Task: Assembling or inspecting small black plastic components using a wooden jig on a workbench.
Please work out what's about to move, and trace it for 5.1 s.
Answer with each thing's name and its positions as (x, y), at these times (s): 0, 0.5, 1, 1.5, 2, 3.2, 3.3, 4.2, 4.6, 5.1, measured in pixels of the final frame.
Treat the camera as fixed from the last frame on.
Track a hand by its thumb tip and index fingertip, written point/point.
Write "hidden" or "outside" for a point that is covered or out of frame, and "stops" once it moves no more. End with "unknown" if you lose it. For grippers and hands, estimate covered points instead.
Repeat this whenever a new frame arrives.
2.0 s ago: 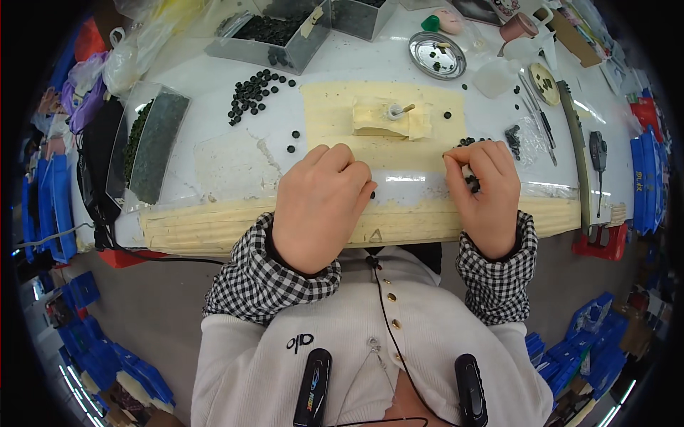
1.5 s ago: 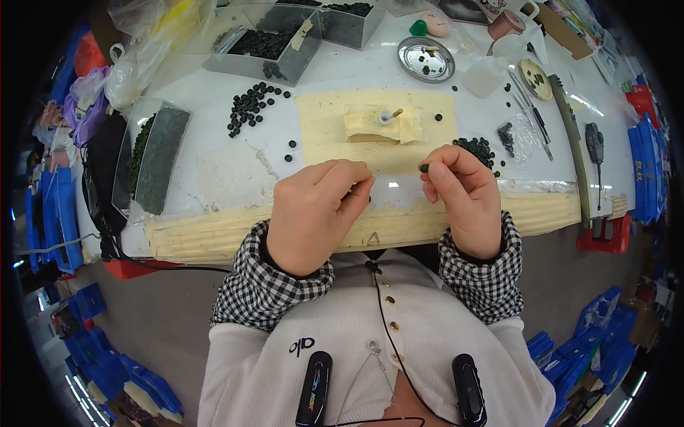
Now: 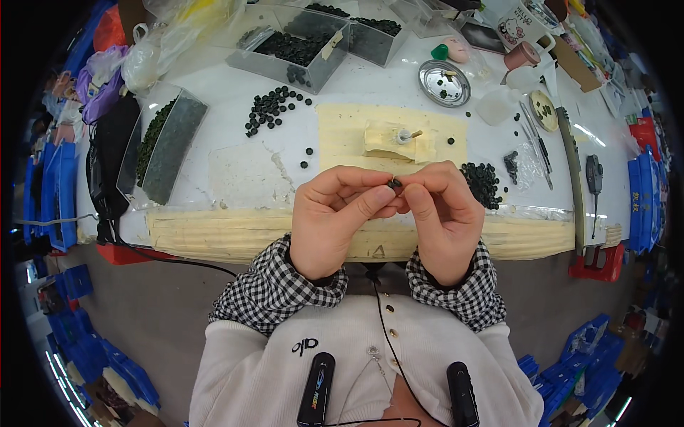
right hand: (404, 194)/(402, 184) (402, 201)/(398, 175) (399, 207)/(396, 180) (398, 212)/(392, 185) (394, 215)/(391, 189) (398, 217)/(392, 189) (396, 217)/(391, 189) (398, 214)/(392, 185) stops

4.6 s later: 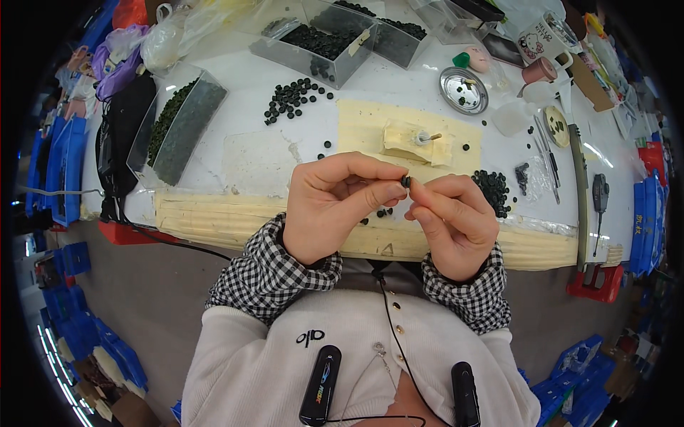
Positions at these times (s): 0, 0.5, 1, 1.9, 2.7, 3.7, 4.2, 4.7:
left hand: (391, 194)/(400, 172) (391, 194)/(400, 170) (391, 194)/(399, 170) (382, 179)/(402, 172) (377, 174)/(405, 184) (386, 191)/(393, 166) (383, 193)/(396, 164) (386, 198)/(400, 168)

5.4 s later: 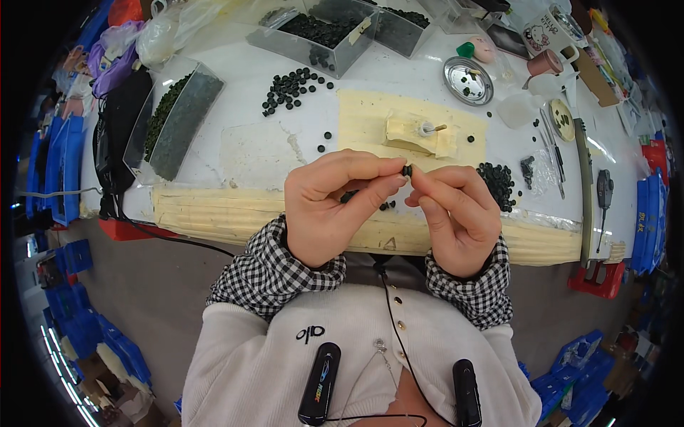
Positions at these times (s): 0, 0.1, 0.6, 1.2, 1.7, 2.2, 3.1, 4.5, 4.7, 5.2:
small black round plastic base: (405, 171) (405, 171) (401, 175) (401, 174) (402, 174) (378, 156) hidden (380, 159) (329, 162) (318, 157)
small black round plastic cap: (409, 171) (408, 171) (404, 175) (405, 174) (406, 174) (380, 156) hidden (383, 159) (330, 162) (319, 157)
thin glue applicator needle: (438, 128) (438, 128) (438, 128) (438, 128) (438, 128) (436, 125) (426, 162) (443, 130) stops
left hand: (390, 187)/(396, 164) (389, 187)/(396, 163) (389, 188)/(395, 169) (389, 186)/(396, 166) (389, 186)/(396, 165) (358, 157)/(380, 148) unknown
right hand: (418, 198)/(413, 169) (418, 199)/(412, 170) (412, 205)/(406, 176) (412, 207)/(407, 175) (414, 206)/(409, 174) (446, 134)/(450, 121) (444, 159)/(441, 148) (443, 129)/(453, 110) (465, 147)/(477, 120) (462, 165)/(461, 150)

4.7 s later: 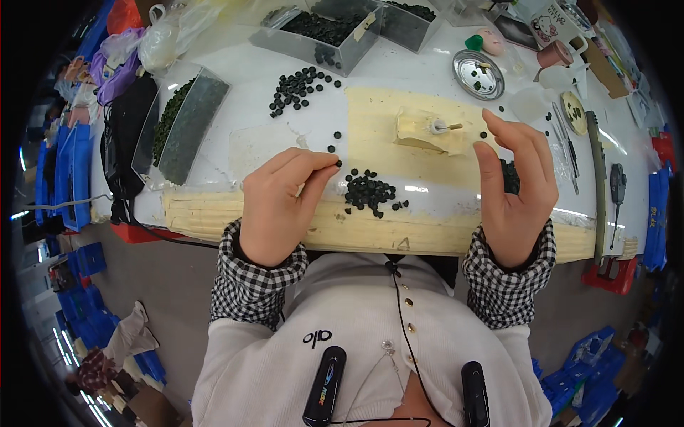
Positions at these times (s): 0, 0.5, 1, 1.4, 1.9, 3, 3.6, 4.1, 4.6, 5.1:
small black round plastic base: (338, 163) (326, 159) (313, 154) (295, 146) (304, 135) (316, 130) (334, 148) stops
small black round plastic cap: (339, 163) (327, 159) (314, 154) (295, 146) (305, 135) (318, 129) (335, 148) stops
left hand: (329, 171)/(332, 158) (309, 176)/(309, 157) (314, 165)/(307, 146) (304, 162)/(283, 134) (315, 153)/(294, 126) (327, 144)/(273, 95) (330, 166)/(326, 148) (407, 213)/(412, 201) (398, 205)/(402, 195) (396, 203)/(399, 187)
right hand: (476, 145)/(489, 115) (474, 163)/(473, 147) (472, 163)/(468, 147) (477, 163)/(474, 149) (477, 163)/(473, 149) (476, 163)/(473, 150) (472, 167)/(470, 154) (498, 199)/(503, 188) (493, 200)/(498, 192) (483, 204)/(491, 198)

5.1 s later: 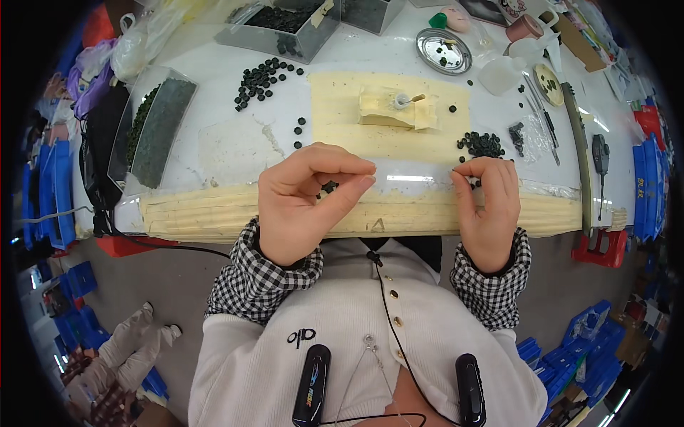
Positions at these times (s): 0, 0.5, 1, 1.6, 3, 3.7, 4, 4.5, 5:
small black round plastic cap: (452, 171) (397, 160) (382, 157) (389, 149) (379, 149) stops
left hand: (361, 182)/(363, 165) (361, 173)/(365, 145) (364, 174)/(365, 145) (366, 168)/(367, 142) (366, 163)/(367, 140) (367, 165)/(374, 147) stops
right hand: (458, 179)/(465, 172) (403, 173)/(405, 154) (386, 168)/(388, 152) (392, 161)/(391, 148) (393, 172)/(383, 148) (394, 180)/(384, 154) stops

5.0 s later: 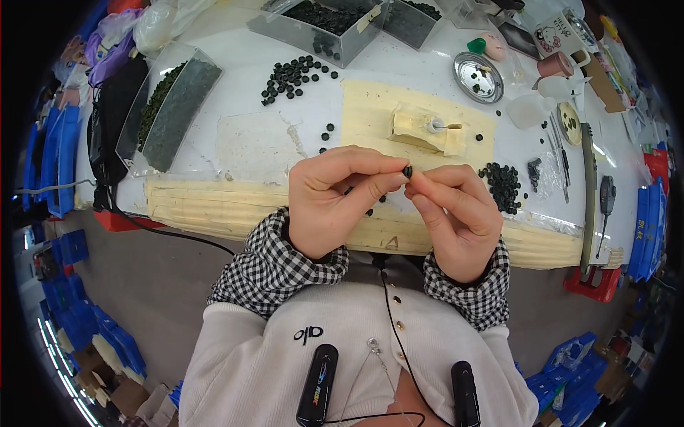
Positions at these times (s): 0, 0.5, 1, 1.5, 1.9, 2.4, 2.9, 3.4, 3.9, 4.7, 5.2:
thin glue applicator needle: (452, 126) (452, 126) (452, 126) (452, 126) (452, 126) (446, 123) (433, 161) (426, 156) (424, 155) (454, 121) (464, 124)
small black round plastic base: (406, 172) (406, 173) (407, 170) (405, 168) (405, 167) (382, 154) (387, 159) (387, 161) (386, 160) (369, 160) (356, 155)
small black round plastic cap: (409, 171) (409, 173) (410, 170) (408, 167) (408, 166) (384, 153) (388, 159) (388, 160) (387, 159) (370, 160) (357, 156)
left hand: (393, 183)/(400, 164) (392, 184)/(400, 166) (393, 182)/(400, 164) (392, 179)/(399, 160) (389, 177)/(397, 159) (359, 153)/(385, 148) (363, 159)/(389, 154) (363, 159)/(389, 153) (362, 159)/(389, 151) (354, 158)/(375, 152) (338, 158)/(359, 147)
right hand: (414, 201)/(411, 173) (414, 202)/(411, 174) (415, 198)/(411, 171) (416, 196)/(412, 168) (417, 196)/(414, 168) (456, 133)/(463, 117) (448, 158)/(453, 144) (438, 154)/(441, 146) (441, 154)/(446, 147) (454, 131)/(465, 115) (388, 194)/(399, 171)

